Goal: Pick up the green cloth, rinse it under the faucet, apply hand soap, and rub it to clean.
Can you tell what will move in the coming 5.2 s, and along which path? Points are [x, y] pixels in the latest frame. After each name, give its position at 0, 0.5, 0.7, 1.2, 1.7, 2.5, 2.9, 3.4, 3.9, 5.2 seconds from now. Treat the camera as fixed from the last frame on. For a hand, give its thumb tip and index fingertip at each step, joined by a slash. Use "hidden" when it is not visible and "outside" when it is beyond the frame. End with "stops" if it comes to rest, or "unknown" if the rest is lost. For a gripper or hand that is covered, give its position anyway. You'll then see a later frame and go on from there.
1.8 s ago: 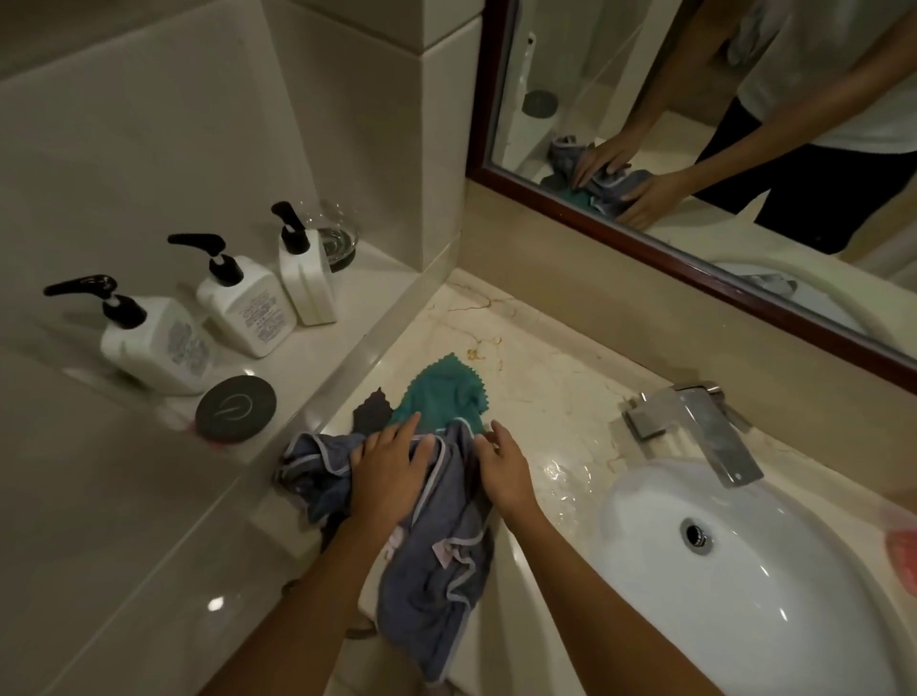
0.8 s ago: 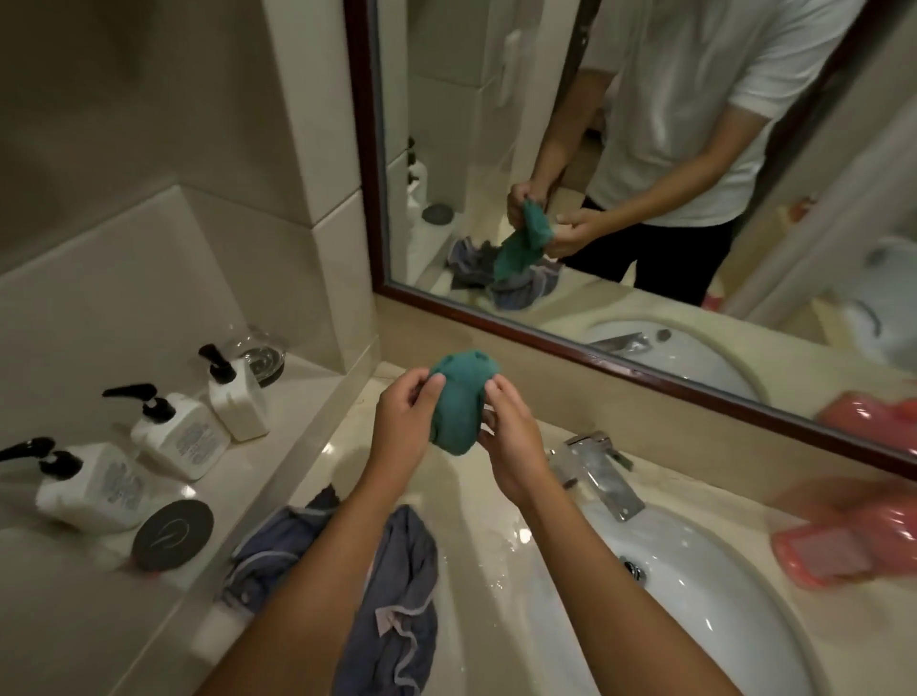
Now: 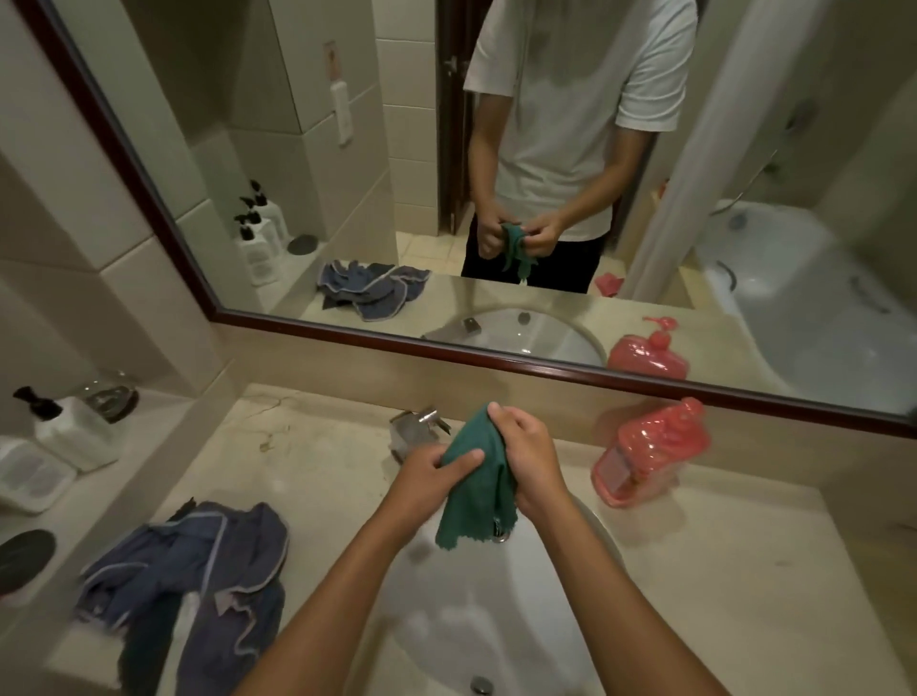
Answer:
green cloth: [480, 481] [467, 532] [444, 544] [438, 515] [445, 507] [444, 514] [453, 522] [443, 507] [443, 513] [451, 512]
left hand: [476, 445]/[481, 463] [443, 493]/[456, 493] [415, 508]/[433, 509] [406, 487]/[426, 492] [416, 482]/[428, 481] [424, 517]/[434, 513] [439, 501]/[446, 501] [426, 507]/[438, 503] [434, 493]/[448, 501] [434, 488]/[448, 493]
right hand: [487, 405]/[477, 423] [484, 493]/[478, 507] [481, 488]/[476, 490] [451, 428]/[450, 424] [458, 420]/[458, 418] [453, 495]/[441, 498] [467, 501]/[467, 493] [450, 496]/[439, 493] [444, 494]/[431, 502] [457, 494]/[434, 498]

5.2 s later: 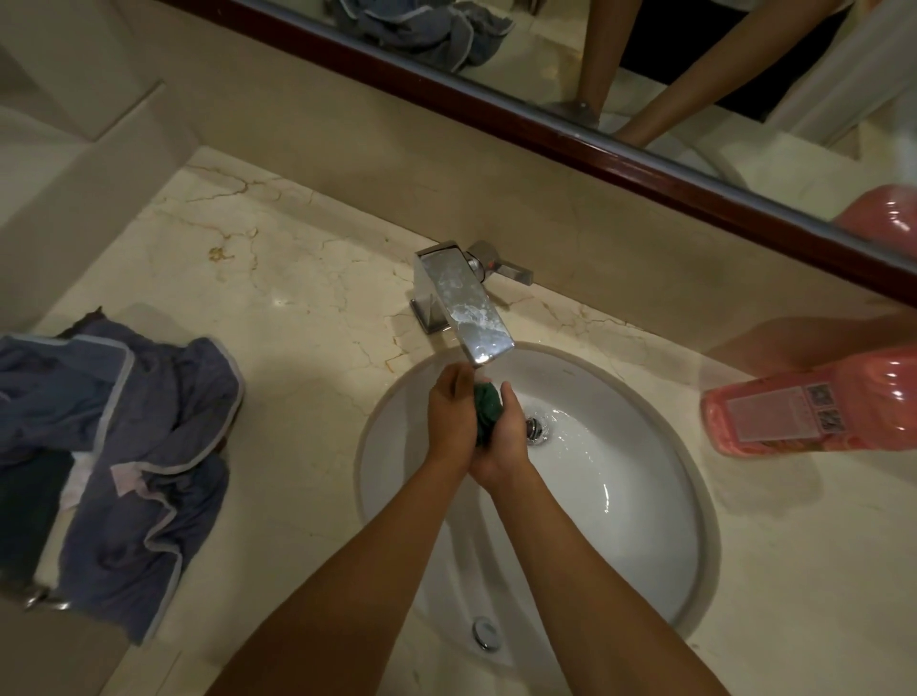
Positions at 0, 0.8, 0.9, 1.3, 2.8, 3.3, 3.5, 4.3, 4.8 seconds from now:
green cloth: [487, 410] [473, 402] [472, 399] [486, 407] [639, 468] [790, 512] [791, 502] [831, 540] [854, 561]
left hand: [468, 372]/[488, 384] [460, 371]/[486, 385] [457, 374]/[486, 388] [475, 369]/[498, 374] [616, 405]/[648, 426] [775, 465]/[763, 472] [789, 447]/[799, 441] [853, 485]/[841, 503] outside
right hand: [500, 387]/[464, 384] [473, 377]/[465, 389] [475, 376]/[460, 393] [496, 366]/[475, 365] [647, 452]/[626, 443] [814, 499]/[794, 489] [826, 482]/[789, 485] outside/[891, 404] outside

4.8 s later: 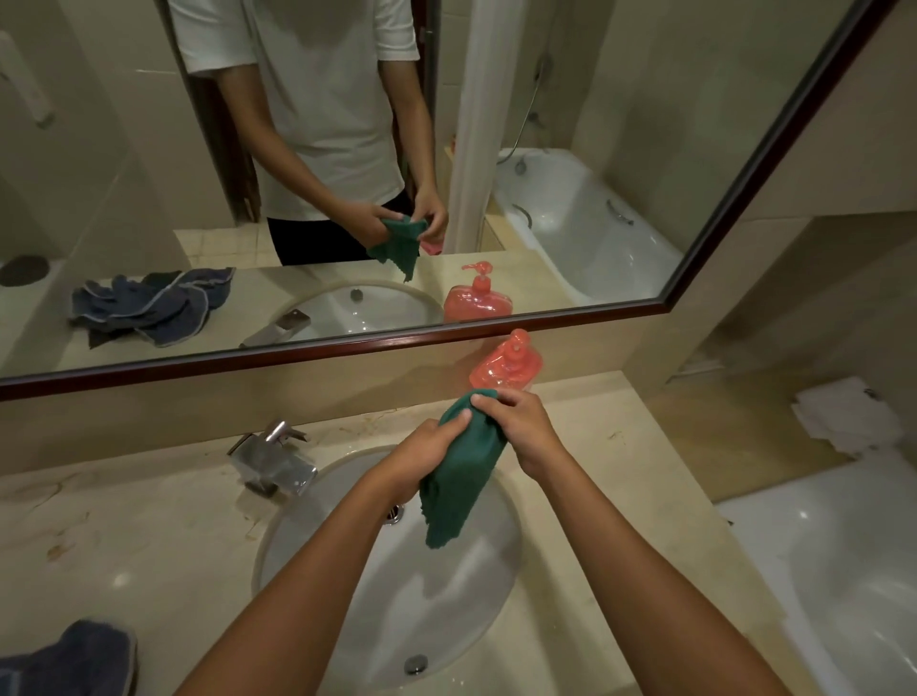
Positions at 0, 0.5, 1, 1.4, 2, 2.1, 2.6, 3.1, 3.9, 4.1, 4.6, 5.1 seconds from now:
green cloth: [461, 465] [480, 409] [503, 382] [506, 380] [506, 380] [504, 383] [448, 400] [397, 441] [372, 467] [380, 474] [387, 490] [397, 481]
left hand: [472, 410]/[483, 433] [453, 366]/[479, 387] [468, 345]/[494, 356] [471, 349]/[501, 355] [466, 350]/[499, 355] [462, 353]/[492, 359] [408, 356]/[450, 364] [338, 408]/[379, 427] [354, 433]/[376, 465] [352, 437]/[372, 470] [361, 438]/[376, 471] [380, 438]/[398, 468]
right hand: [473, 398]/[467, 399] [533, 336]/[526, 333] [508, 323]/[505, 346] [512, 320]/[498, 342] [512, 321]/[499, 335] [515, 322]/[506, 323] [480, 368]/[438, 387] [416, 381]/[407, 409] [382, 424]/[373, 460] [380, 431]/[376, 465] [390, 460]/[383, 491] [401, 436]/[397, 466]

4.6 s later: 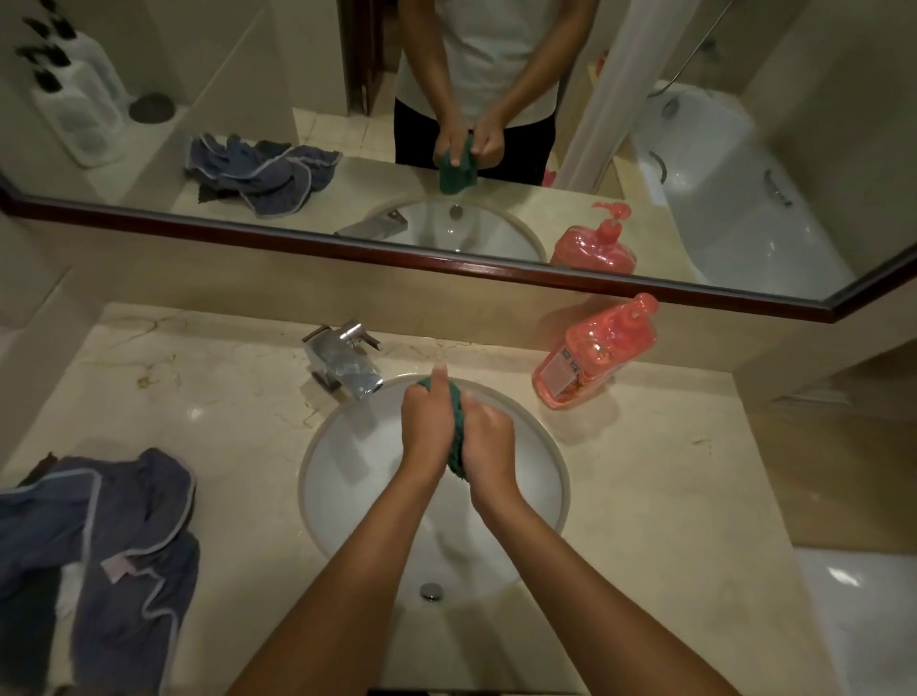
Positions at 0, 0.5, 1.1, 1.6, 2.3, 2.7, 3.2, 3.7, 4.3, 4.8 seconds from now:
green cloth: [456, 426] [469, 421] [486, 411] [480, 411] [525, 425] [517, 422] [520, 418] [501, 417] [512, 417] [522, 426]
left hand: [441, 364]/[450, 404] [462, 370]/[474, 408] [466, 360]/[479, 396] [460, 354]/[477, 390] [519, 376]/[536, 411] [494, 363]/[521, 392] [518, 374]/[537, 402] [464, 355]/[487, 374] [485, 371]/[508, 399] [505, 378]/[531, 408]
right hand: [466, 396]/[452, 426] [483, 375]/[472, 406] [495, 363]/[485, 393] [492, 376]/[484, 406] [533, 366]/[523, 392] [525, 383]/[497, 385] [548, 341]/[526, 356] [514, 367]/[500, 392] [518, 356]/[513, 392] [531, 357]/[522, 395]

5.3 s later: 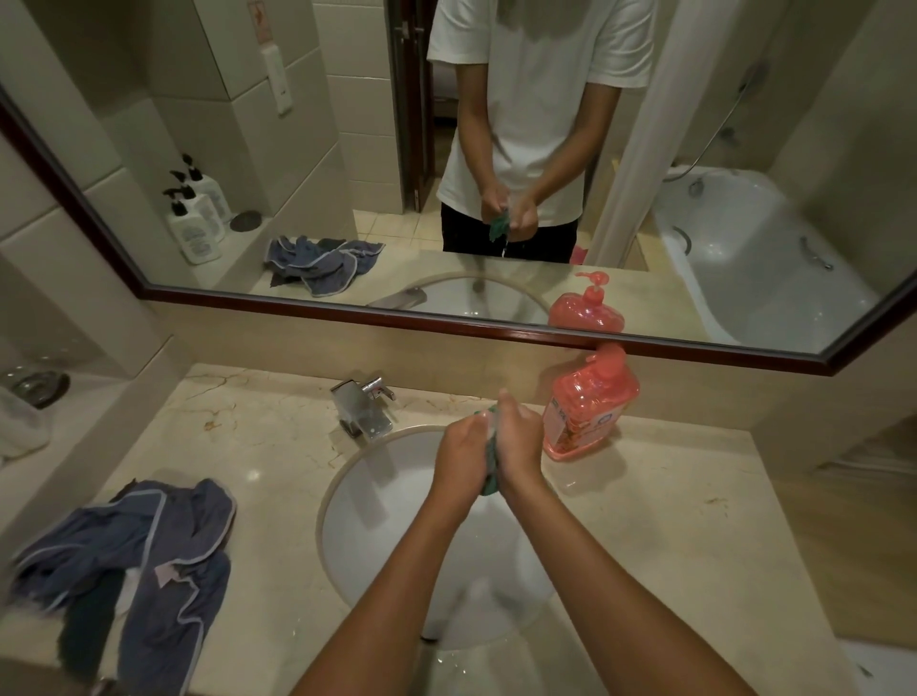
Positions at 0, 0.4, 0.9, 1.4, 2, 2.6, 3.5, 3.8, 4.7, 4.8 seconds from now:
green cloth: [491, 452] [491, 452] [500, 457] [472, 466] [490, 423] [486, 439] [487, 455] [464, 481] [471, 478] [484, 457]
left hand: [473, 414]/[494, 435] [476, 417]/[500, 440] [490, 421]/[512, 446] [461, 396]/[472, 429] [452, 419]/[471, 419] [467, 399]/[497, 422] [471, 431]/[493, 462] [444, 424]/[464, 457] [450, 411]/[462, 450] [468, 422]/[483, 456]
right hand: [500, 396]/[490, 423] [503, 400]/[492, 428] [516, 403]/[499, 419] [479, 416]/[474, 435] [506, 388]/[505, 388] [502, 384]/[491, 414] [493, 420]/[487, 441] [473, 440]/[465, 458] [479, 439]/[467, 458] [495, 423]/[487, 442]

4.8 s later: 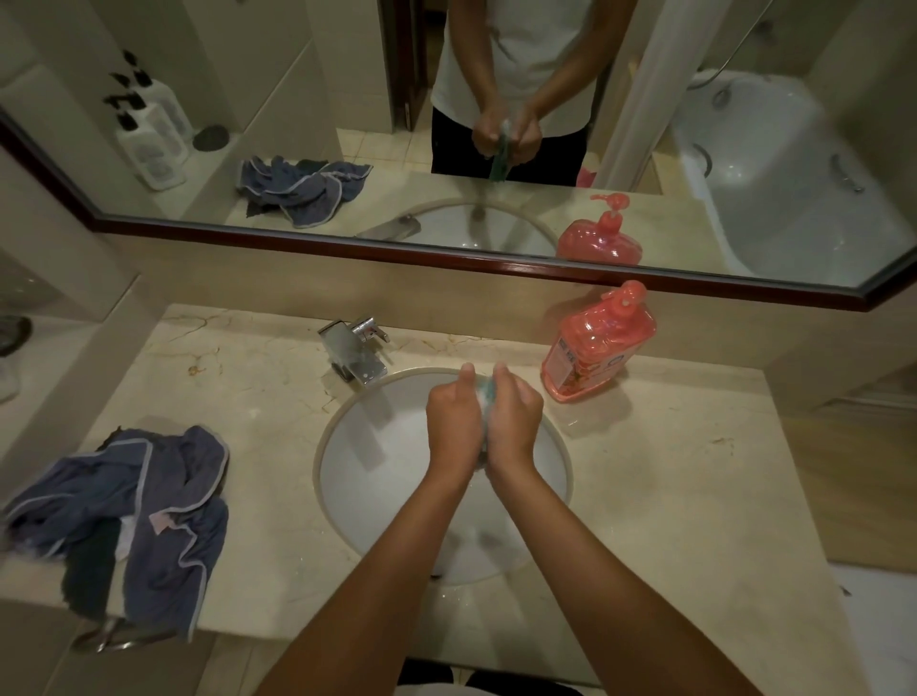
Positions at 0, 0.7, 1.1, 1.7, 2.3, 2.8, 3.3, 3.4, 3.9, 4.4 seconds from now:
green cloth: [487, 406] [487, 407] [502, 413] [493, 401] [499, 416] [487, 398] [493, 400] [493, 410] [529, 399] [490, 414]
left hand: [470, 368]/[486, 406] [467, 351]/[485, 394] [497, 362]/[519, 402] [453, 354]/[477, 388] [476, 377]/[512, 399] [480, 361]/[495, 379] [488, 365]/[509, 350] [493, 365]/[517, 351] [508, 388]/[526, 416] [461, 342]/[478, 391]
right hand: [499, 369]/[491, 390] [495, 372]/[485, 394] [519, 354]/[506, 371] [504, 356]/[498, 357] [513, 373]/[512, 377] [505, 379]/[491, 399] [502, 372]/[478, 389] [504, 375]/[481, 388] [559, 344]/[540, 354] [502, 369]/[493, 399]

